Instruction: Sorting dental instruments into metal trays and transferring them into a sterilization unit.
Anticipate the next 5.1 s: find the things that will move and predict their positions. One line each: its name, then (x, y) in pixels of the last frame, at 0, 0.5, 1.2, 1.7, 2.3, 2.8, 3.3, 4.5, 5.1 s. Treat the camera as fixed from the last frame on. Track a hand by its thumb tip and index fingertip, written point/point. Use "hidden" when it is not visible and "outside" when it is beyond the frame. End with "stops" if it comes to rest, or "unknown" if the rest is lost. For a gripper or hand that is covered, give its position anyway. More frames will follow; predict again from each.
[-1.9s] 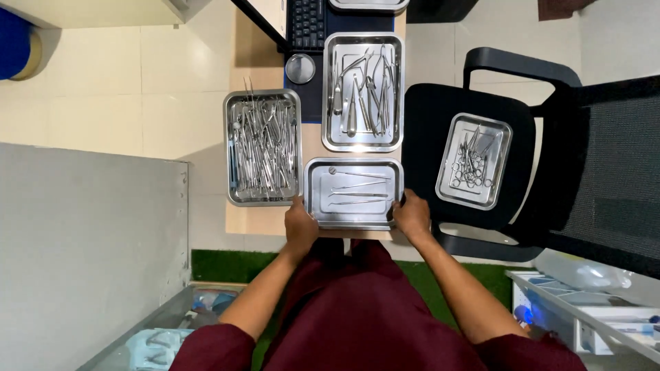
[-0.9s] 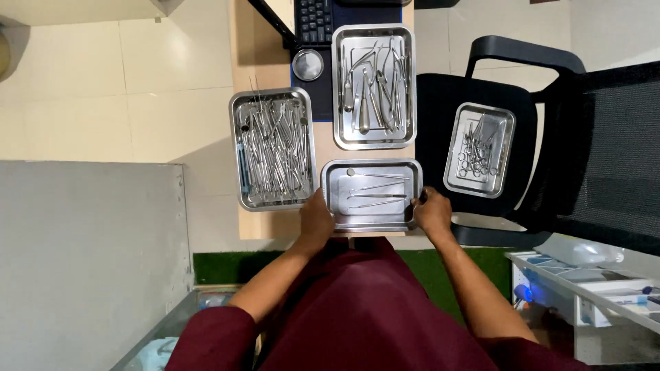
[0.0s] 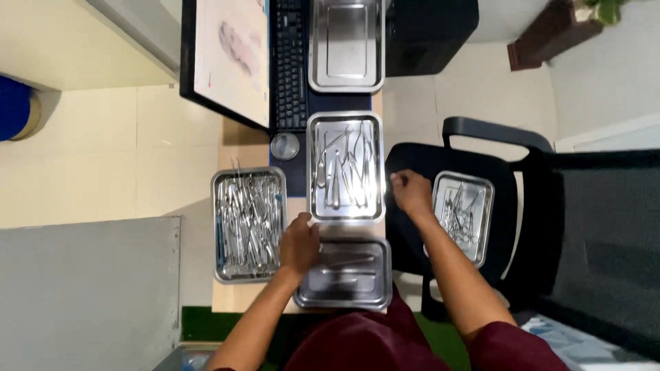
large empty steel tray: (348, 41) (347, 55) (341, 62) (339, 59) (338, 62) (337, 66) (335, 64) (334, 64) (335, 59)
left hand: (315, 225)/(309, 217) (348, 194)/(342, 187) (333, 206)/(328, 196) (329, 210)/(323, 202) (332, 212)/(326, 204) (331, 215)/(325, 208) (332, 218)/(327, 210) (339, 224)/(332, 213) (344, 233)/(336, 222)
right hand: (393, 175)/(397, 177) (368, 90)/(379, 88) (369, 98)/(377, 94) (366, 97)/(376, 90) (368, 97)/(372, 89) (368, 101)/(375, 92) (365, 100)/(374, 91) (363, 97)/(369, 93) (362, 88)/(371, 83)

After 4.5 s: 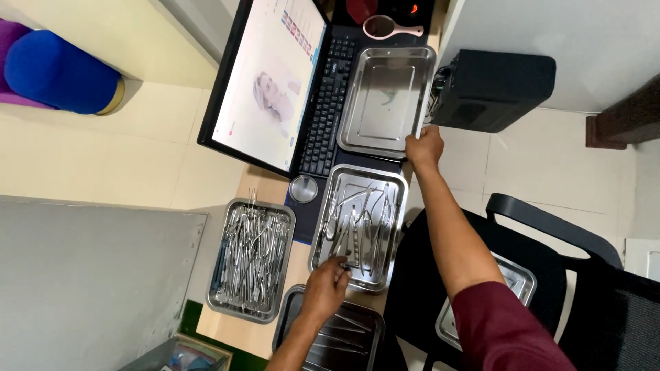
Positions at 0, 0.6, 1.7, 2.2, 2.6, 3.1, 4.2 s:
shallow steel tray with a dental examination set: (332, 334) (332, 334) (332, 334) (332, 334) (354, 334) (348, 341) outside
left hand: (348, 273)/(345, 258) (351, 282)/(347, 268) (342, 283)/(341, 267) (315, 304)/(309, 292) (317, 318)/(306, 298) (311, 314)/(306, 297) (311, 357)/(308, 337)
right hand: (412, 139)/(420, 136) (412, 130)/(424, 127) (417, 158)/(431, 149) (440, 294)/(445, 292) (401, 335)/(414, 322) (399, 334)/(411, 331) outside

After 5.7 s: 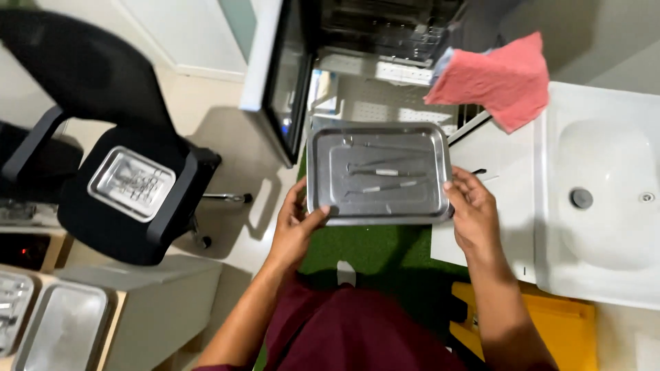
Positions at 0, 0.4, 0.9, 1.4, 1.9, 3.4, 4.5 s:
shallow steel tray with a dental examination set: (379, 173) (377, 24) outside outside outside outside outside
left hand: (326, 209)/(309, 178) (328, 67)/(310, 48) (334, 9)/(324, 1) (335, 5)/(332, 11) outside outside (321, 198)/(319, 192)
right hand: (446, 184)/(446, 168) (433, 54)/(434, 39) outside outside outside outside (373, 137)/(371, 131)

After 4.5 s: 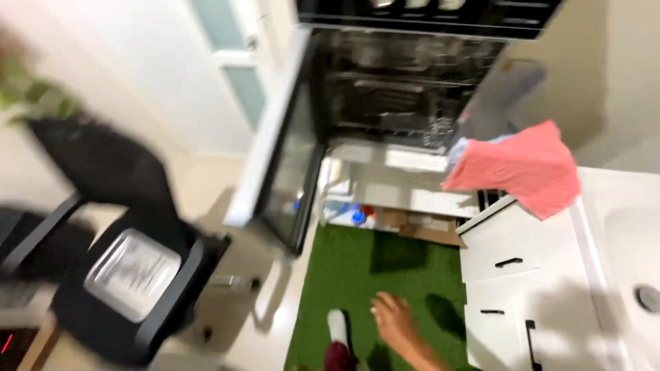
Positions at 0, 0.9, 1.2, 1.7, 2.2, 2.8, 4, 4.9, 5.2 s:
right hand: (376, 310)/(374, 300) outside outside outside outside outside outside outside outside

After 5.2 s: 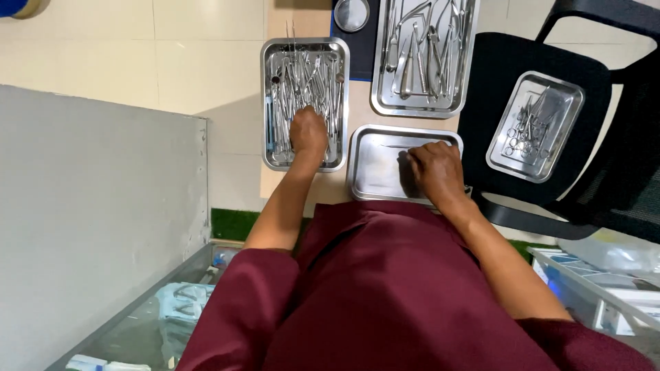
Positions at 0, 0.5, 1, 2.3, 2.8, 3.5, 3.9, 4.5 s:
dental mouth mirror: hidden hidden hidden (384, 121) (403, 141) (409, 164) (403, 159) (403, 159)
left hand: (319, 116)/(314, 117) (316, 115)/(309, 115) (319, 118)/(312, 114) (346, 95)/(347, 94) (364, 130)/(369, 127) (328, 96)/(330, 93) (330, 98)/(329, 94) (327, 90)/(323, 91)
right hand: (411, 159)/(412, 155) (409, 159)/(410, 154) (403, 160)/(404, 156) (394, 143)/(398, 129) (407, 153)/(406, 143) (414, 168)/(411, 164) stops

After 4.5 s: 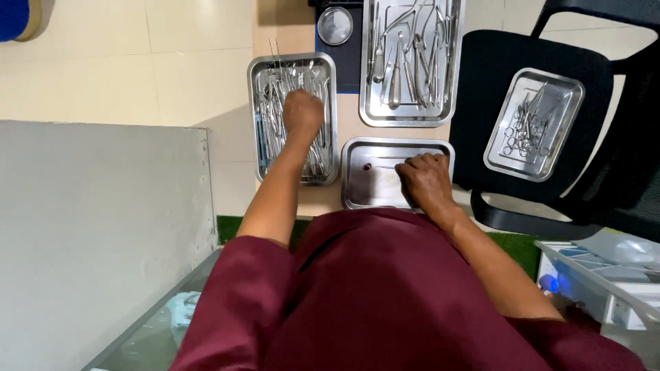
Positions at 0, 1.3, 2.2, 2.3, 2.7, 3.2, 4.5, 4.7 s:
steel dental tweezers: hidden hidden (357, 140) (366, 152) (372, 174) (386, 180) stops
left hand: (311, 99)/(307, 101) (326, 112)/(325, 111) (346, 126)/(346, 129) (355, 142)/(356, 144) (359, 173)/(355, 171) (335, 159)/(332, 158) (313, 138)/(310, 130) (320, 128)/(314, 123)
right hand: (403, 173)/(399, 170) (401, 176)/(401, 167) (376, 169)/(379, 156) (373, 170)/(375, 157) (379, 184)/(379, 176) (394, 184)/(392, 179) (400, 191)/(398, 177) (400, 191)/(399, 179)

